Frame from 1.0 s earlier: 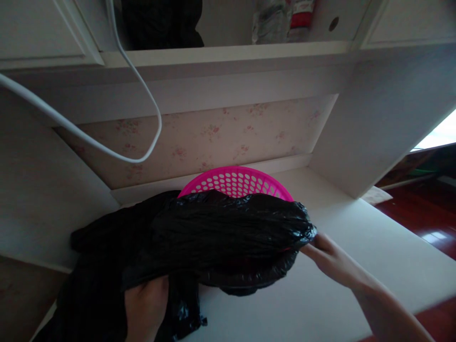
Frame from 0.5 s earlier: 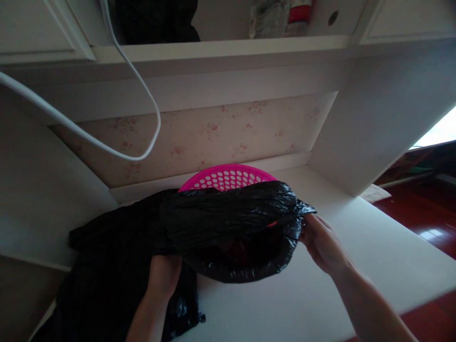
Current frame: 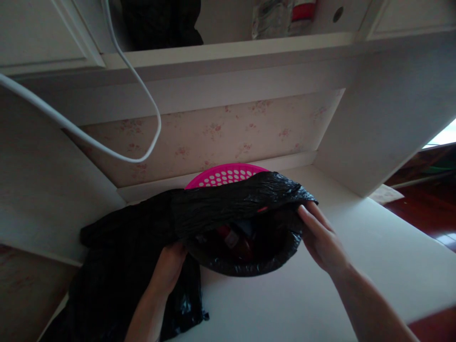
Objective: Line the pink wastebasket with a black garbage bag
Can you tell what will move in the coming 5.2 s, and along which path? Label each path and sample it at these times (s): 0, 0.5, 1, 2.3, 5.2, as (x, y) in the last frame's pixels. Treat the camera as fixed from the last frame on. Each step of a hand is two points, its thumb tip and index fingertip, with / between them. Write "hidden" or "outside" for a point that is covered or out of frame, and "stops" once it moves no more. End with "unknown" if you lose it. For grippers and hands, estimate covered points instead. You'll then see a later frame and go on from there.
pink perforated wastebasket: (228, 181) (228, 181) (228, 181) (228, 181) (249, 261)
black garbage bag with trash: (241, 224) (241, 224) (241, 224) (240, 224) (253, 256)
left hand: (191, 232)/(194, 223) (179, 250)/(184, 245) (230, 238)/(239, 232) (201, 194)/(203, 180) (178, 238)/(198, 227)
right hand: (298, 205)/(288, 197) (289, 192)/(284, 195) (266, 232)/(267, 233) (261, 203)/(261, 169) (304, 206)/(297, 207)

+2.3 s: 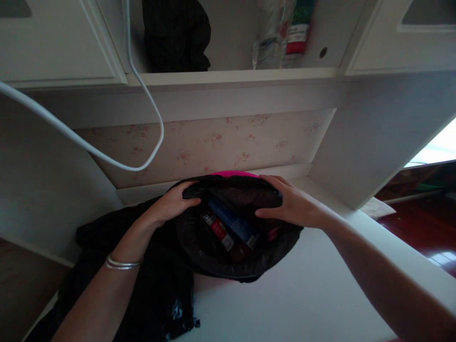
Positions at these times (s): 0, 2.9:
pink perforated wastebasket: (234, 176) (245, 264)
black garbage bag with trash: (235, 228) (246, 261)
left hand: (200, 197)/(203, 184) (177, 236)/(196, 227)
right hand: (256, 209)/(257, 177) (296, 213)/(290, 214)

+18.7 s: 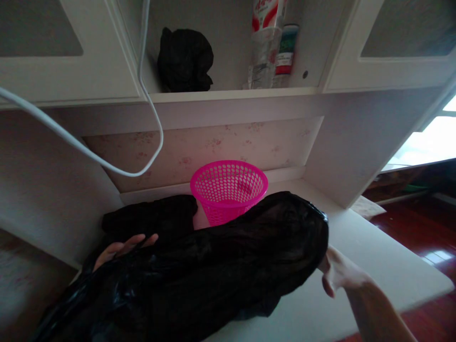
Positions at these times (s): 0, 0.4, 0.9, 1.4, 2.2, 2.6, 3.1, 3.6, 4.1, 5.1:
black garbage bag with trash: (207, 271) (226, 295) hidden outside (254, 324) (261, 289) (267, 266) (266, 261) (263, 260) (261, 258)
right hand: (330, 286)/(294, 227) (312, 296)/(267, 226) (325, 228)/(297, 221) (274, 227)/(268, 223) (260, 250)/(251, 248) (239, 230)/(240, 228) (243, 244)/(245, 235) (259, 287)/(246, 290) (255, 287)/(248, 273) (303, 295)/(278, 235)

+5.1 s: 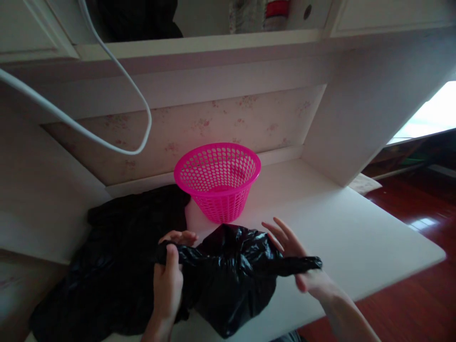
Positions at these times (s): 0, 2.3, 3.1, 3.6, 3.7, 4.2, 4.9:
black garbage bag with trash: (234, 277) hidden (295, 207) stops
empty black garbage bag: (118, 266) (118, 266) (137, 290) outside (13, 199) (192, 141) (196, 169)
left hand: (170, 242)/(179, 237) (124, 260)/(124, 258) (130, 249)/(142, 255) unknown

